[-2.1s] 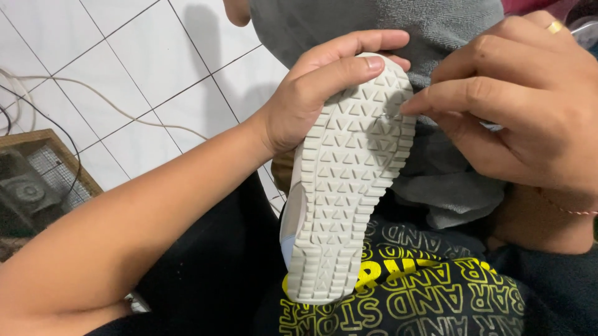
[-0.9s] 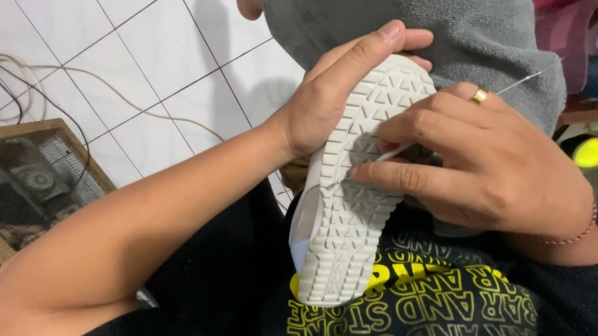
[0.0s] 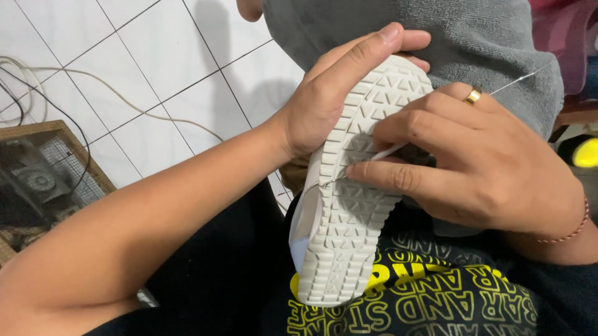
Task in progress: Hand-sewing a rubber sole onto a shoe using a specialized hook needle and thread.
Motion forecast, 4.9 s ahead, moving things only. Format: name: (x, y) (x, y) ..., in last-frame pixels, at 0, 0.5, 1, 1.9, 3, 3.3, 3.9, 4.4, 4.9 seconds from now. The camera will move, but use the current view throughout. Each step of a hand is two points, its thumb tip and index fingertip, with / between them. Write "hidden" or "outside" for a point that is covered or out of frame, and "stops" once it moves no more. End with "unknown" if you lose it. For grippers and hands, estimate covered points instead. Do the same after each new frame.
white sneaker: (352, 182) (354, 184) (363, 183) (367, 184) stops
metal hook needle: (404, 145) (406, 145) (440, 71) (447, 56) (434, 69) stops
right hand: (378, 160)/(347, 163) (397, 159)/(355, 164) (465, 45)/(459, 61) (489, 37)/(466, 48) (473, 45)/(456, 61) (471, 44)/(453, 64) (475, 47)/(454, 60) (476, 48)/(453, 62) (470, 48)/(447, 61)

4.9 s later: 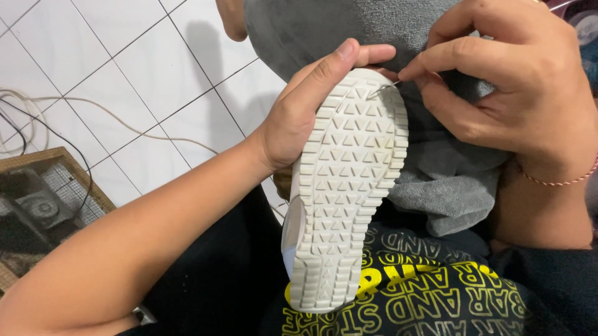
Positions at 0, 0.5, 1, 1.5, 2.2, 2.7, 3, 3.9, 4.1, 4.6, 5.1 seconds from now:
metal hook needle: (393, 83) (393, 85) (431, 140) (419, 167) (423, 166) (419, 168) (419, 167) (432, 155) (431, 154) (401, 168) (399, 167)
right hand: (425, 58)/(405, 72) (423, 58)/(404, 75) (413, 179)/(391, 170) (404, 194)/(388, 185) (403, 189)/(400, 186) (404, 197)/(390, 185) (402, 196)/(391, 185) (406, 177)/(399, 173) (407, 180)/(398, 174) (388, 192)/(369, 182) (387, 190)/(371, 184)

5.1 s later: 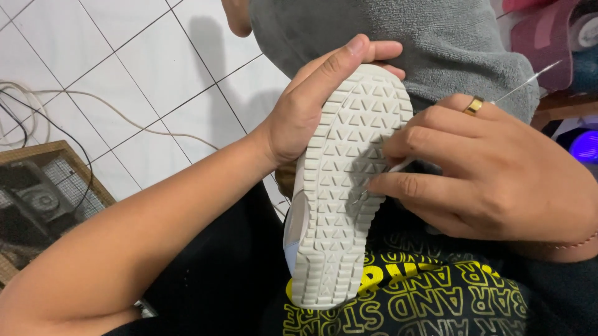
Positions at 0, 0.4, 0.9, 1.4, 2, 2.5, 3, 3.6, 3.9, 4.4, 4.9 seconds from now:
white sneaker: (344, 187) (343, 187) (341, 188) (342, 188) (341, 189) (340, 188) (340, 189) (339, 188) (339, 189) (339, 190) (336, 203)
metal hook needle: (406, 163) (387, 167) (381, 172) (383, 167) (380, 167) (370, 176) (369, 176) (374, 164) (374, 167) (377, 165) (385, 166)
right hand: (394, 186)/(378, 180) (385, 184)/(357, 180) (380, 185)/(353, 186) (379, 178)/(355, 182) (374, 179)/(352, 179) (368, 189)/(342, 188) (367, 189)/(343, 189) (375, 174)/(345, 175) (372, 178)/(344, 176) (372, 175)/(349, 178) (380, 177)/(354, 176)

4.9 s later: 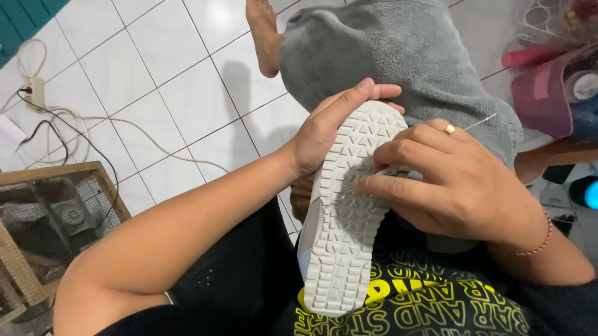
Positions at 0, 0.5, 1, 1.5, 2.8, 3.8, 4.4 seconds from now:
metal hook needle: (387, 171) (405, 148) (408, 149) (558, 97) (474, 104) stops
right hand: (383, 180)/(362, 179) (386, 163)/(369, 159) (385, 169)/(371, 161) (416, 130)/(410, 125) (443, 90)/(434, 96) (431, 102)/(417, 115) (430, 102)/(416, 115)

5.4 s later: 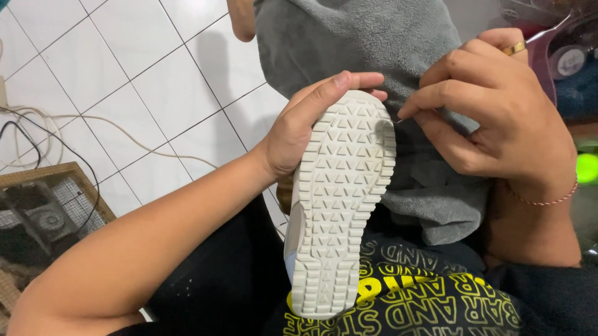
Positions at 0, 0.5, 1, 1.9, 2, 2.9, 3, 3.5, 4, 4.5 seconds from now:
metal hook needle: (458, 90) (448, 108) (435, 128) (443, 118) (444, 115) (437, 123) (445, 115) (431, 130) (439, 124) (443, 118)
right hand: (421, 103)/(403, 117) (417, 138)/(405, 145) (407, 148)/(401, 161) (410, 140)/(402, 153) (412, 141)/(402, 149) (406, 148)/(397, 156) (414, 138)/(402, 148) (404, 155)/(392, 162) (404, 147)/(398, 158) (410, 143)/(397, 151)

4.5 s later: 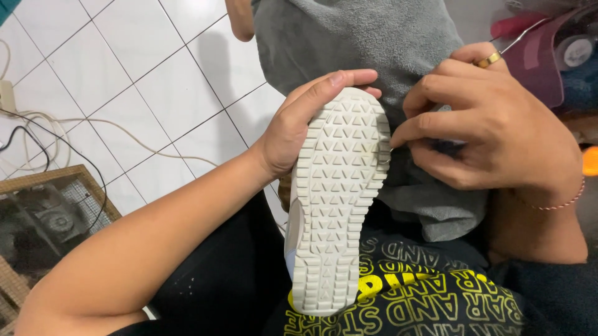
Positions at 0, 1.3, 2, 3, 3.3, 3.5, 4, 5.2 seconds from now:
white sneaker: (333, 202) (334, 202) (334, 202) (332, 207) (340, 212) (348, 216) (341, 215) (335, 208)
metal hook needle: (439, 110) (430, 121) (442, 108) (456, 50) (468, 68) (473, 81) (439, 85) (440, 102)
left hand: (342, 76)/(377, 76) (343, 77)/(378, 76) (343, 78)/(378, 76) (350, 85)/(380, 82) (359, 91)/(388, 87) (368, 94)/(399, 85) (364, 94)/(392, 83) (358, 96)/(384, 88)
right hand: (407, 137)/(394, 145) (400, 145)/(396, 151) (410, 134)/(401, 140) (441, 43)/(427, 44) (453, 66)/(444, 63) (450, 74)/(440, 77) (424, 85)/(418, 86) (448, 86)/(443, 97)

